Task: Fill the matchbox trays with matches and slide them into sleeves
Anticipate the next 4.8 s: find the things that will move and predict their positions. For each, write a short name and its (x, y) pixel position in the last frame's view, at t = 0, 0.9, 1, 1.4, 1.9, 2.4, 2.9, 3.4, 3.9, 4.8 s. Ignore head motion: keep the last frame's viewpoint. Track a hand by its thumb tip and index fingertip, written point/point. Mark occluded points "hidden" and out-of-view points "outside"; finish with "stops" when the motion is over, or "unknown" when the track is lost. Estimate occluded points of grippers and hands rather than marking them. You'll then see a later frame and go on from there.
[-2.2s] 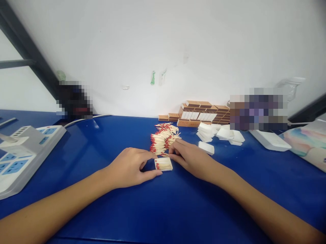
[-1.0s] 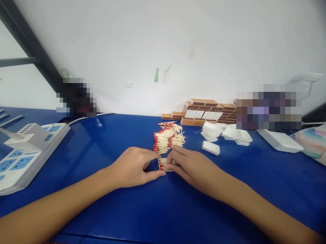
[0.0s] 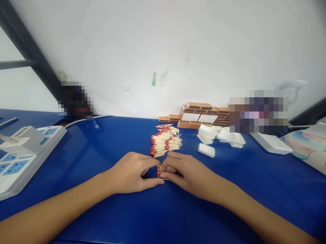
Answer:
white matchbox tray: (165, 172) (165, 168) (166, 168) (166, 170) (166, 170) (165, 167) (164, 166) (164, 164) (165, 166) (166, 169)
small bunch of red-tipped matches: hidden hidden hidden hidden (173, 148) (174, 149) (175, 149) (174, 151) (168, 162) (166, 168)
left hand: (163, 181)/(161, 170) (163, 177)/(160, 167) (163, 178)/(161, 167) (163, 179)/(162, 166) (163, 180)/(163, 167) (162, 175)/(161, 162) (162, 174)/(159, 162) (161, 173)/(158, 162) (163, 174)/(159, 163) (164, 178)/(158, 169)
right hand: (164, 174)/(165, 176) (169, 168)/(172, 171) (167, 169)/(170, 172) (182, 147)/(184, 152) (175, 149)/(179, 152) (177, 151)/(181, 153) (179, 150)/(183, 153) (178, 151)/(182, 155) (173, 161)/(176, 165) (169, 167)/(171, 171)

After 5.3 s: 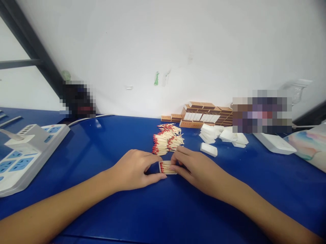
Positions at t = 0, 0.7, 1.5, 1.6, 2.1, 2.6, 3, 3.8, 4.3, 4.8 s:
left hand: (166, 176)/(161, 167) (165, 178)/(163, 167) (166, 178)/(163, 168) (166, 178)/(163, 168) (165, 175)/(162, 165) (164, 174)/(161, 162) (164, 174)/(161, 162) (164, 174)/(162, 161) stops
right hand: (173, 166)/(175, 168) (166, 170)/(169, 173) (166, 170)/(169, 172) (166, 169)/(168, 172) (176, 155)/(178, 158) (179, 152)/(183, 154) (181, 150)/(185, 153) (181, 150)/(185, 152) (177, 150)/(181, 153) (178, 152)/(181, 156)

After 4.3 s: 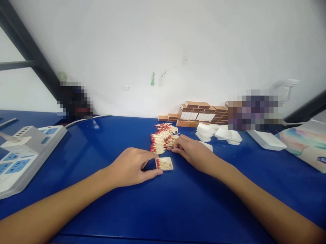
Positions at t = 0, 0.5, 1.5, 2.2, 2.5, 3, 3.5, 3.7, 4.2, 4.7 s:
small bunch of red-tipped matches: (172, 148) (170, 153) (164, 159) (162, 161) hidden hidden hidden hidden hidden hidden
right hand: (175, 149)/(178, 152) (175, 151)/(178, 154) (170, 157)/(172, 160) (165, 162)/(164, 163) (171, 157)/(170, 157) (170, 159)/(171, 162) (169, 161)/(171, 164) (170, 161)/(171, 164) (171, 163)/(170, 165) (168, 165)/(167, 166)

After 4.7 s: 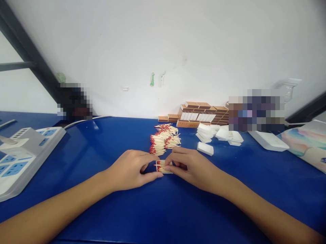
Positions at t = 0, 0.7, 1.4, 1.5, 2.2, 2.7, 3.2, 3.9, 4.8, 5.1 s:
right hand: (168, 167)/(167, 169) (170, 161)/(171, 164) (178, 150)/(178, 151) (178, 150)/(178, 151) (178, 150)/(179, 152) (178, 151)/(181, 152) (180, 151)/(181, 155) (180, 152)/(182, 155) (181, 148)/(183, 151) (178, 149)/(180, 153)

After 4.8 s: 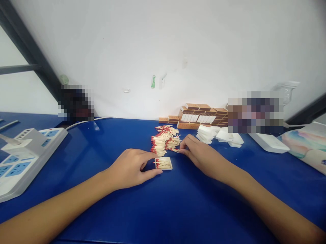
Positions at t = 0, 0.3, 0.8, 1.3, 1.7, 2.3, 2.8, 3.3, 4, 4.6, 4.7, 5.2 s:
small bunch of red-tipped matches: (176, 150) (172, 152) (167, 158) (165, 164) (164, 165) hidden hidden hidden hidden hidden hidden hidden
left hand: (160, 170)/(160, 158) (160, 170)/(160, 158) (160, 171)/(160, 159) (161, 174)/(161, 160) (162, 174)/(160, 162) (162, 174)/(160, 163) (163, 176)/(159, 164) (162, 176)/(159, 164) (162, 174)/(161, 162) (162, 174)/(160, 161) (162, 175)/(160, 161) (153, 166)/(160, 158)
right hand: (181, 149)/(183, 152) (179, 150)/(180, 154) (174, 156)/(175, 159) (170, 162)/(170, 164) (168, 163)/(168, 165) (169, 163)/(168, 165) (169, 162)/(169, 165) (169, 164)/(167, 166) (169, 167)/(171, 169) (169, 166)/(172, 169) (169, 166)/(172, 169) (169, 174)/(168, 162)

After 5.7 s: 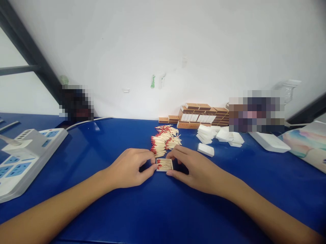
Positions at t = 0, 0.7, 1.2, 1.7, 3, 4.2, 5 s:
small bunch of red-tipped matches: hidden hidden hidden hidden hidden (172, 148) (164, 165)
left hand: (155, 166)/(154, 167) (156, 160)/(155, 161) (160, 174)/(162, 159) (162, 175)/(161, 167) (162, 175)/(161, 165) stops
right hand: (170, 172)/(168, 164) (169, 172)/(168, 164) (167, 176)/(164, 164) (165, 168)/(168, 169) (168, 166)/(171, 167) (176, 149)/(177, 150) (168, 165)/(169, 166)

